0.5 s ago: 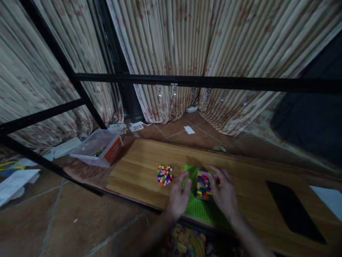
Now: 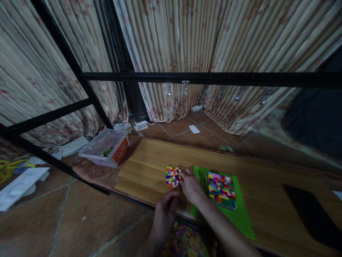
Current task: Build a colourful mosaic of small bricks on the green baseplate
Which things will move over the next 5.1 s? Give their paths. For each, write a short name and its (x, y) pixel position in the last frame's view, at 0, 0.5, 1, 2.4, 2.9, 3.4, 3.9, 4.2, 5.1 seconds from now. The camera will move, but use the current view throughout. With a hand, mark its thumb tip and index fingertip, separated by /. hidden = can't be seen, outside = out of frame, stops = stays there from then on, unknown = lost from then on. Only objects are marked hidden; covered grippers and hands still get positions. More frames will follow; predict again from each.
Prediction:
small red brick: (180, 180) (190, 193) hidden (231, 182) (231, 183) (231, 181) (235, 185) hidden hidden
small dark brick: hidden hidden hidden hidden hidden hidden hidden (226, 192) (235, 196)
left hand: (177, 199)/(181, 196) (190, 193)/(192, 194) (220, 220)/(215, 228) (191, 183)/(192, 184) (196, 186)/(197, 186) (206, 188)/(210, 189) (206, 189)/(208, 188) (221, 200)/(224, 193) (229, 199)/(234, 186)
right hand: (182, 181)/(177, 179) (194, 194)/(188, 193) (220, 227)/(212, 221) (232, 184)/(230, 184) (231, 185)/(231, 183) (232, 184)/(234, 182) (237, 188)/(237, 184) (236, 202)/(228, 192) (240, 201)/(231, 195)

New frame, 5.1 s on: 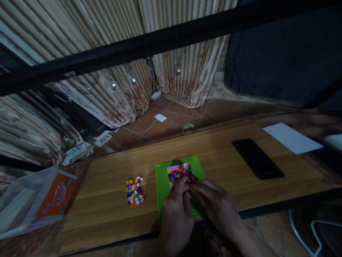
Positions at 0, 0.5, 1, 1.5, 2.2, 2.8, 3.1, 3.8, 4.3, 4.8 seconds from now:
small dark brick: (190, 187) (189, 173) (190, 171) (190, 172) hidden hidden hidden hidden hidden hidden
small white brick: (142, 178) (142, 178) (142, 178) (142, 178) (141, 180) (141, 181) (173, 204) (186, 211) (192, 174) (189, 174)
left hand: (187, 193)/(189, 176) (166, 182)/(163, 173) (181, 169)/(173, 157) (186, 170)/(182, 159) (149, 182)/(150, 174) (141, 183)/(146, 182) (174, 204)/(176, 200) (186, 208)/(188, 211) (171, 196)/(168, 190) (173, 198)/(172, 191)
right hand: (195, 191)/(187, 188) (190, 175)/(190, 172) (188, 173)/(190, 167) (189, 176)/(190, 168) (205, 182)/(205, 177) (206, 184)/(205, 180) (189, 206)/(187, 200) (188, 214)/(184, 215) (194, 174)/(193, 173) (189, 174)/(191, 170)

